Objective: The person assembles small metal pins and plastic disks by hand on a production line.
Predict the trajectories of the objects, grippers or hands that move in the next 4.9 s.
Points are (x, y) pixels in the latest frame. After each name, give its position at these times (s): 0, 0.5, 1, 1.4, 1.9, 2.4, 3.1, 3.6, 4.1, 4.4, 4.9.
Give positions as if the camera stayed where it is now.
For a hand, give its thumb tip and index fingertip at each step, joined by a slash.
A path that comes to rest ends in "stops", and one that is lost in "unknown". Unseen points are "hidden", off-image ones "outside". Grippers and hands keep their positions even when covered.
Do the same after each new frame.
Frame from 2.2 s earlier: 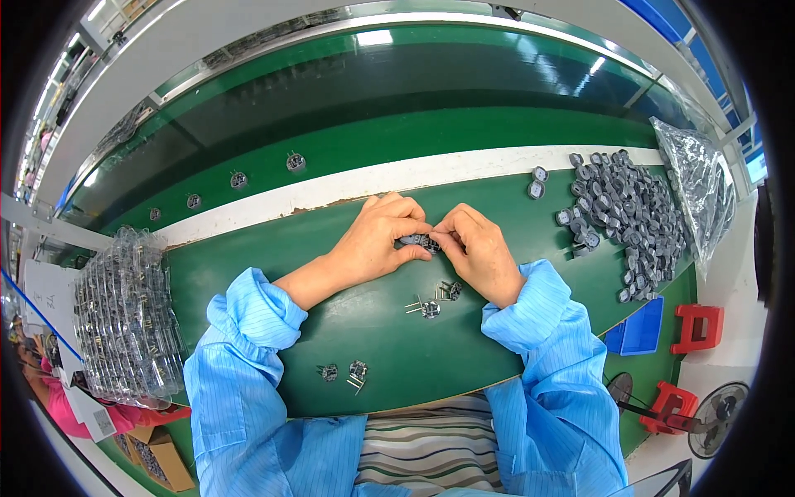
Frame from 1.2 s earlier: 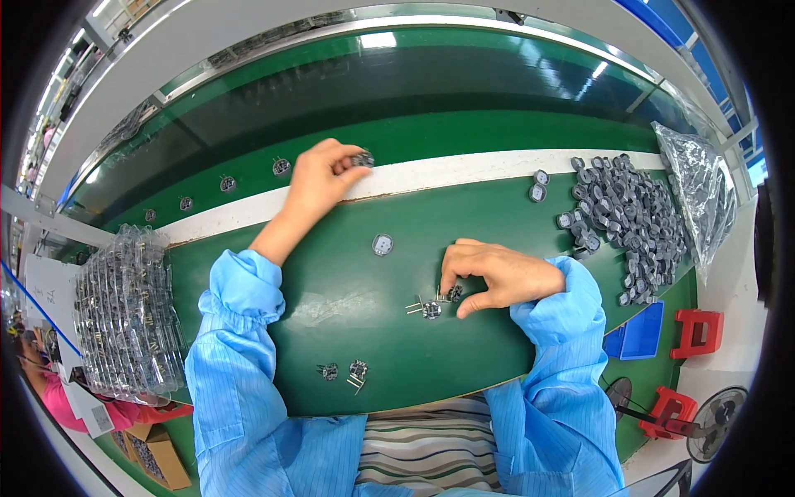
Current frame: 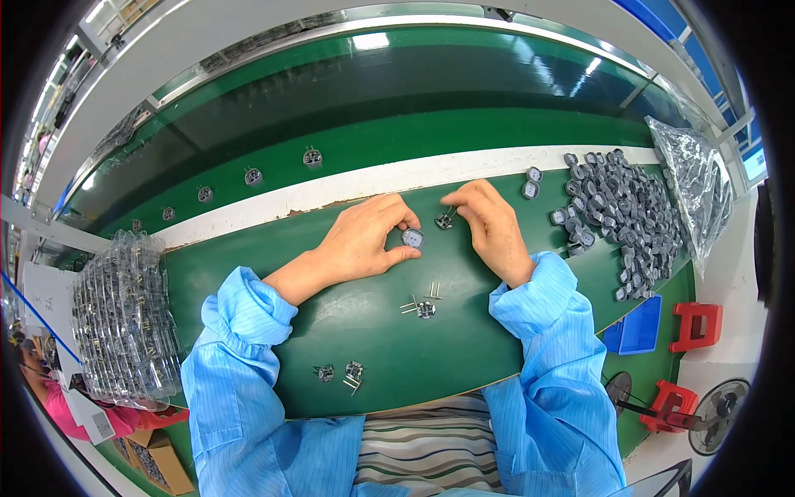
gray plastic disk: (412, 237) (414, 240) (410, 240) (392, 205) (263, 173) stops
gray plastic disk: (529, 190) (529, 190) (529, 190) (490, 203) (425, 225) (401, 222) (416, 239) (416, 243) (341, 158) (335, 159) (319, 163)
gray plastic disk: (534, 175) (534, 175) (534, 175) (484, 189) (411, 212) (384, 226) (400, 238) (396, 244) (390, 244) (390, 244) (407, 233)
two-pin metal component: (445, 220) (422, 242) (415, 239) (397, 204) hidden hidden hidden hidden hidden hidden hidden
two-pin metal component: (435, 291) (435, 291) (435, 291) (435, 291) (435, 291) (433, 232) (425, 242) (419, 241) (343, 156) hidden hidden
two-pin metal component: (426, 309) (426, 309) (426, 309) (426, 309) (426, 309) (426, 309) (426, 309) (426, 309) (425, 309) (436, 258) (450, 230)
right hand: (451, 217)/(449, 211) (426, 239)/(435, 233) (422, 239)/(431, 234) (477, 195)/(490, 164) (438, 234)/(431, 208) (439, 242)/(449, 238) (428, 237)/(440, 232) (428, 238)/(440, 235) (424, 323)/(416, 306) (433, 248)/(430, 239) (442, 230)/(447, 220)

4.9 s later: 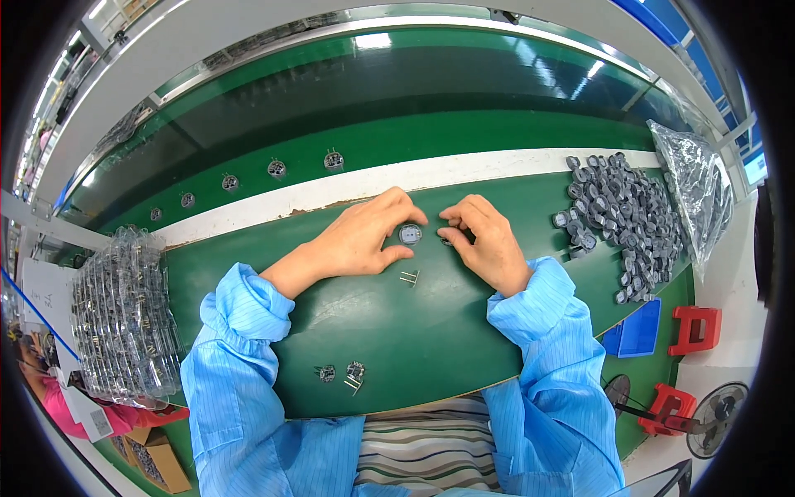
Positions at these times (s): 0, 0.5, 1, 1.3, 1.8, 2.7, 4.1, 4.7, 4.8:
gray plastic disk: (410, 234) (415, 239) (421, 239) (400, 204) (352, 154) (250, 187) stops
two-pin metal component: (452, 231) (442, 237) (422, 238) (395, 203) (352, 152) hidden hidden hidden hidden
two-pin metal component: (410, 278) (410, 278) (410, 278) (410, 278) (410, 278) (410, 278) (410, 278) (433, 263) (439, 247)
left hand: (416, 260)/(415, 226) (417, 259)/(416, 230) (425, 257)/(415, 232) (396, 219)/(389, 199) (356, 163)/(347, 152) (355, 407)/(360, 306) (406, 246)/(410, 215) (413, 263)/(417, 237) (415, 261)/(418, 239)
right hand: (444, 231)/(450, 222) (444, 230)/(449, 227) (428, 235)/(437, 231) (504, 164)/(515, 142) (565, 169)/(569, 169) (485, 311)/(498, 239) (428, 243)/(422, 229) (434, 249)/(439, 244) (442, 237)/(447, 232)

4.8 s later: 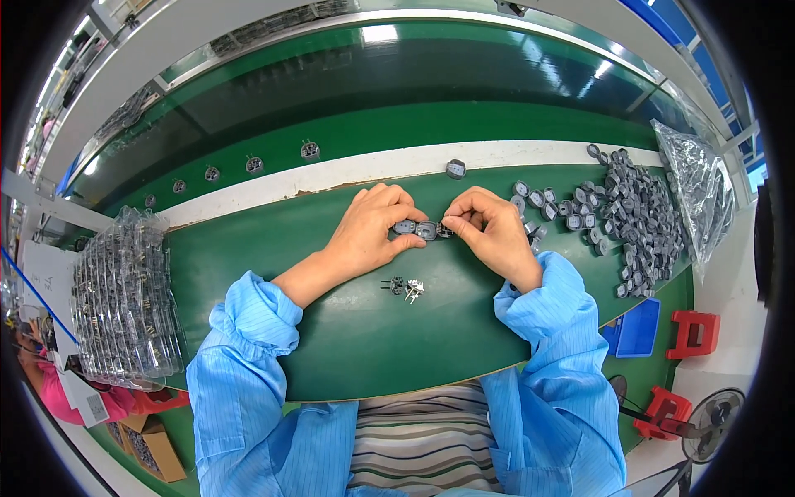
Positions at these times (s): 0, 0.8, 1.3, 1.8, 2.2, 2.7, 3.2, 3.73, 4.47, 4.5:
gray plastic disk: (405, 227) (407, 225) (398, 227) (402, 223) (414, 222) (410, 221) (416, 225) (417, 229) (393, 188) (383, 176)
small gray plastic insert: hidden hidden (467, 227) (466, 226) (474, 227) (688, 22) hidden hidden hidden hidden
two-pin metal component: (443, 231) (452, 232) (455, 232) (455, 232) (455, 232) (455, 232) (438, 231) (419, 229) (394, 186) (384, 174)
left hand: (419, 247)/(422, 224) (415, 240)/(425, 217) (415, 243)/(410, 220) (412, 241)/(408, 213) (418, 239)/(426, 214) (420, 241)/(423, 211) (423, 243)/(419, 213) (417, 244)/(413, 218) (398, 201)/(386, 182) (390, 189)/(376, 170)
right hand: (446, 223)/(451, 218) (448, 235)/(450, 228) outside (463, 244)/(461, 218) (478, 230)/(474, 219) unknown

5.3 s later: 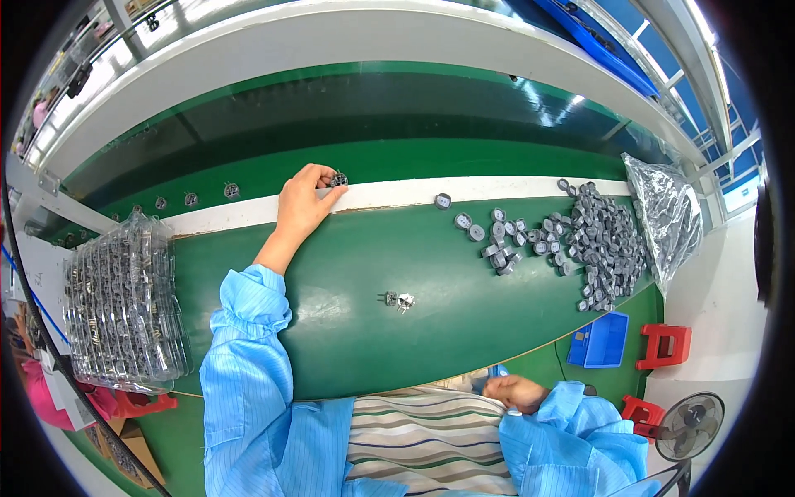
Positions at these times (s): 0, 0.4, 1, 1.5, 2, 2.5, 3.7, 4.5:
gray plastic disk: (338, 180) (339, 180) (346, 180) (346, 181) (340, 167) (355, 171) stops
gray plastic disk: (443, 200) (443, 200) (443, 200) (443, 200) (443, 200) (445, 202) (426, 246) (354, 179)
gray plastic disk: (462, 221) (462, 221) (462, 221) (462, 221) (462, 221) (462, 221) (462, 221) (416, 234)
gray plastic disk: (476, 232) (476, 232) (476, 232) (476, 232) (476, 232) (476, 232) (476, 232) (437, 239)
two-pin metal component: (338, 179) (340, 179) (340, 177) (336, 177) (324, 165) hidden hidden hidden
two-pin metal component: (406, 299) (406, 299) (406, 299) (406, 299) (399, 304) hidden (415, 247) hidden
left hand: (343, 189)/(331, 177) (345, 188)/(333, 176) (345, 186)/(332, 174) (341, 185)/(330, 174) (329, 175)/(318, 165) (428, 229)/(445, 208) (415, 263)/(415, 242) (416, 250)/(421, 223)
right hand: (484, 395)/(484, 397) (467, 395)/(464, 386) (414, 381)/(406, 369) (472, 369)/(473, 366) (397, 308)/(389, 301) (398, 297)/(400, 289) (418, 245)/(425, 241) (426, 244)/(430, 230)

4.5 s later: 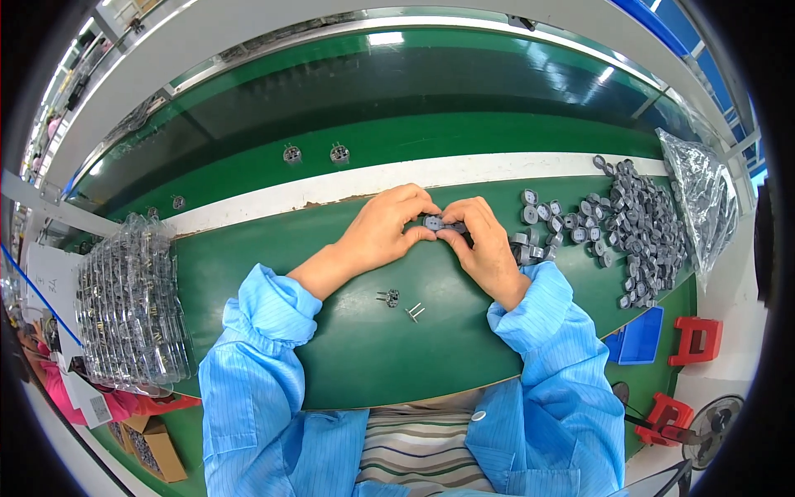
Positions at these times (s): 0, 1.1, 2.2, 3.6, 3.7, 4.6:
gray plastic disk: (432, 222) (422, 221) (418, 230) (411, 244) (411, 244) (419, 234)
gray plastic disk: (456, 227) (442, 223) (442, 234) (394, 159) (358, 147) (321, 156)
two-pin metal component: (390, 298) (390, 298) (390, 298) (390, 298) (390, 298) (463, 217)
two-pin metal component: (415, 312) (409, 314) (452, 257) (389, 160) (355, 148) hidden
left hand: (434, 242)/(437, 210) (433, 240)/(439, 209) (433, 247)/(436, 226) (395, 175)/(389, 156) (359, 159)/(351, 146) (430, 247)/(438, 220)
right hand: (445, 234)/(449, 217) (414, 326)/(411, 306) (454, 253)/(454, 248) (419, 278)/(423, 269) (399, 302)/(400, 287) (461, 221)/(465, 213)

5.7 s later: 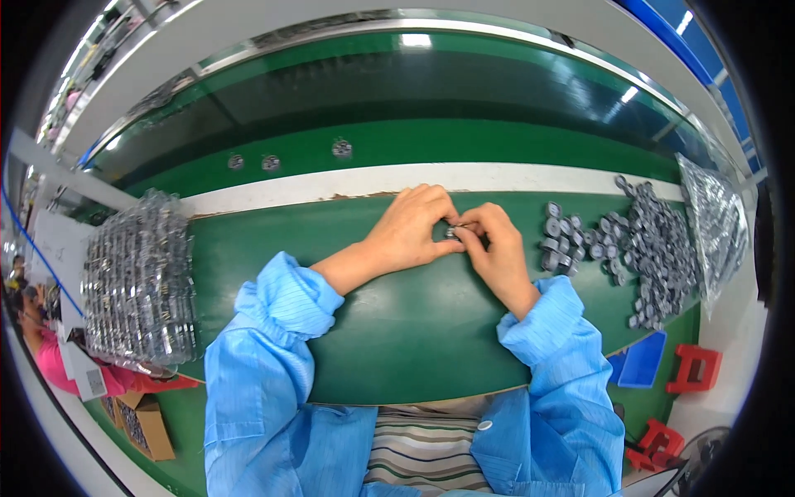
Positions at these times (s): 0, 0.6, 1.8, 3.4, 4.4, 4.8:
gray plastic disk: (450, 232) (376, 145) (283, 149) (283, 149) hidden hidden
clear plastic tray of pins: (139, 283) (139, 283) (141, 295) (349, 276) (366, 154) (364, 159)
left hand: (458, 245)/(449, 223) (388, 156)/(369, 128) (262, 305)/(248, 296) (205, 289)/(246, 274) (220, 251)/(207, 184) (207, 260)/(224, 167)
right hand: (460, 231)/(465, 221) (474, 229)/(474, 211) (159, 292)/(178, 306) (499, 252)/(488, 228) (553, 185)/(551, 158) (548, 195)/(561, 155)

